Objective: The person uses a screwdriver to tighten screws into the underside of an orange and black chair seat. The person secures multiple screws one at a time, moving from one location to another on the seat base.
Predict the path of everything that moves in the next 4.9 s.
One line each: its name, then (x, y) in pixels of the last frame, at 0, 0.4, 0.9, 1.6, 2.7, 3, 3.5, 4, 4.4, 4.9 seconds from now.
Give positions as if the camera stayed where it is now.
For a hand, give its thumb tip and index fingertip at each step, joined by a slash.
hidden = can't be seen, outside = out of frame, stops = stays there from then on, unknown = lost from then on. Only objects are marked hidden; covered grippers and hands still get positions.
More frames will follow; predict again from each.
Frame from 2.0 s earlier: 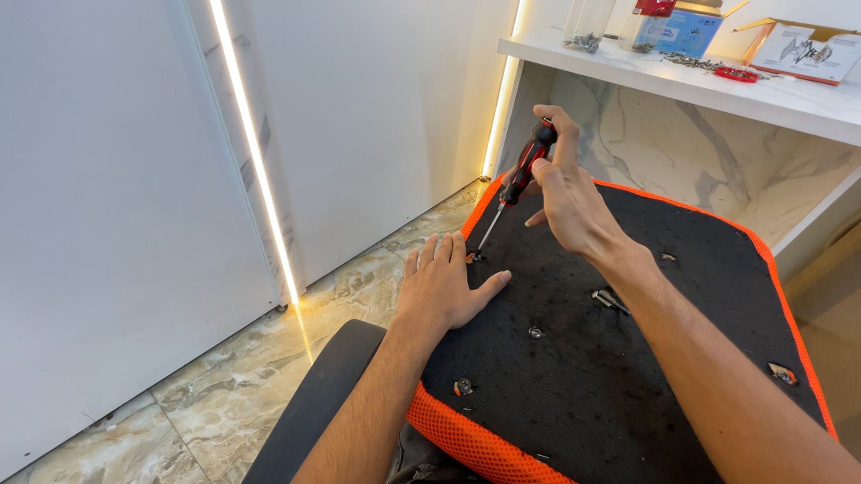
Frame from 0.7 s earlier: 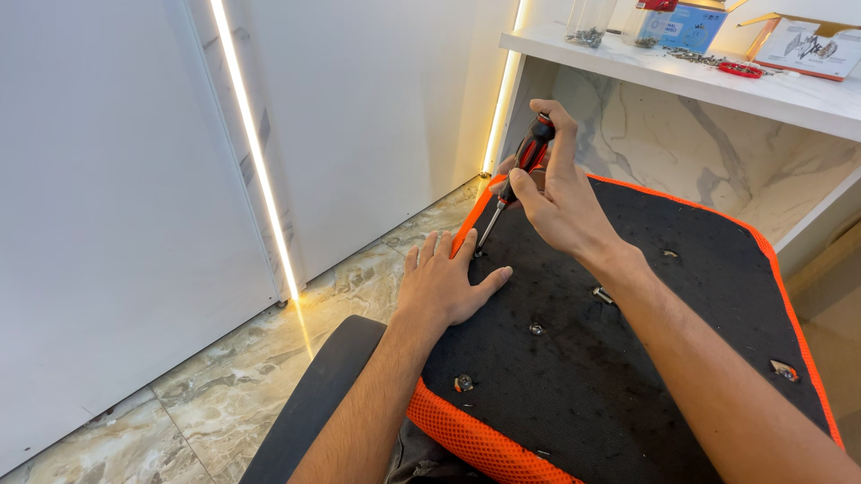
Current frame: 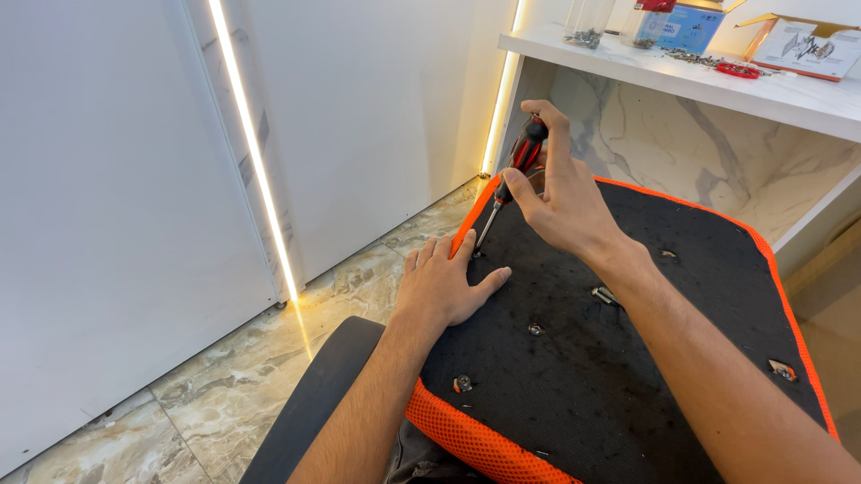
right hand: (508, 174)/(532, 106) (508, 172)/(549, 106) (506, 176)/(536, 107) (512, 178)/(544, 110) (497, 172)/(532, 103) (507, 177)/(548, 114) (506, 181)/(536, 111) (508, 175)/(539, 110) (516, 180)/(543, 112) (507, 182)/(545, 119)

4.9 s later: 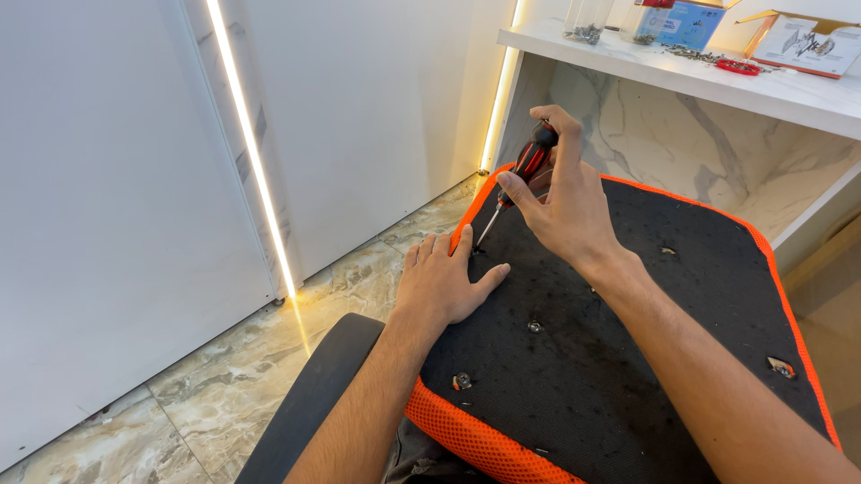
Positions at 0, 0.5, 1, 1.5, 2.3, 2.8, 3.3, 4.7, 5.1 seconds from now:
right hand: (506, 177)/(544, 113) (514, 177)/(537, 105) (504, 181)/(544, 113) (525, 172)/(560, 111) (520, 176)/(540, 110) (518, 175)/(549, 119) (517, 171)/(537, 105) (520, 173)/(554, 114) (531, 166)/(561, 112)

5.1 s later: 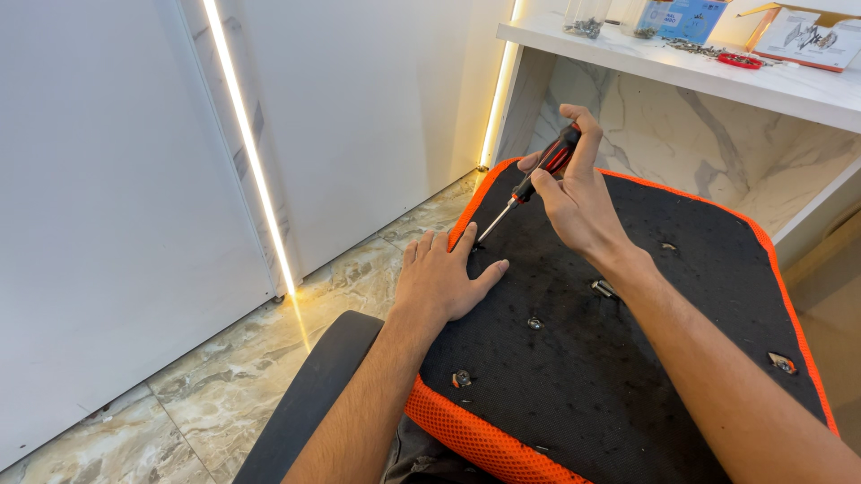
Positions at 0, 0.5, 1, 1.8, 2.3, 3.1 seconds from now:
red and black screwdriver: (533, 177) (523, 173) (514, 173) (516, 173) (526, 176) (516, 171)
right hand: (531, 160)/(561, 105) (514, 171)/(546, 109) (504, 176)/(537, 110) (505, 178)/(538, 112) (512, 171)/(557, 119) (507, 175)/(533, 111)

